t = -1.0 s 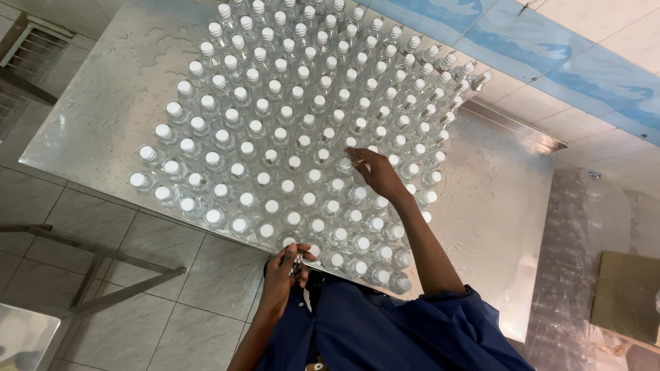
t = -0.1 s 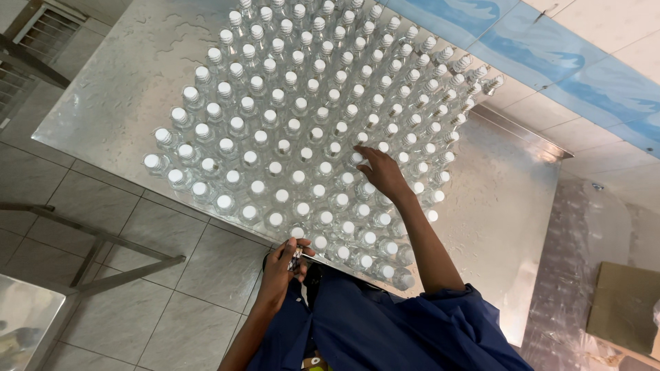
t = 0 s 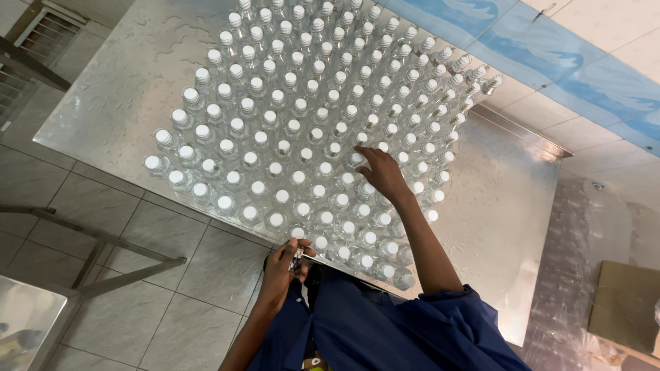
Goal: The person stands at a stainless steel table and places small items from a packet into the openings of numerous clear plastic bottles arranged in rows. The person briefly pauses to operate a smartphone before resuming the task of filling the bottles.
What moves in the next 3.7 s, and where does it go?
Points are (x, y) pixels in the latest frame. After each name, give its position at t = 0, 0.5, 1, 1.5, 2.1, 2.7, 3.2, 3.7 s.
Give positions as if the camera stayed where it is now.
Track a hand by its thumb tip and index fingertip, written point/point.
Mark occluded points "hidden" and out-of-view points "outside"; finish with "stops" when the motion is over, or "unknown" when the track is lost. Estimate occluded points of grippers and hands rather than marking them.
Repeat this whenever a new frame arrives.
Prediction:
bunch of small clear plastic seals: (296, 260) (303, 256) (327, 260) (332, 256) (320, 249) (318, 250) stops
small clear plastic seal: hidden hidden hidden (339, 243) (378, 158) (378, 167) stops
left hand: (294, 239)/(311, 244) (301, 236)/(320, 238) (325, 235)/(343, 241) (335, 239)/(346, 242) (315, 233)/(333, 237) (314, 231)/(329, 237) stops
right hand: (357, 168)/(355, 147) (354, 176)/(352, 155) (328, 249)/(325, 221) (339, 243)/(338, 218) (381, 160)/(377, 151) (386, 167)/(381, 162) (381, 173)/(379, 164) (382, 175)/(377, 159)

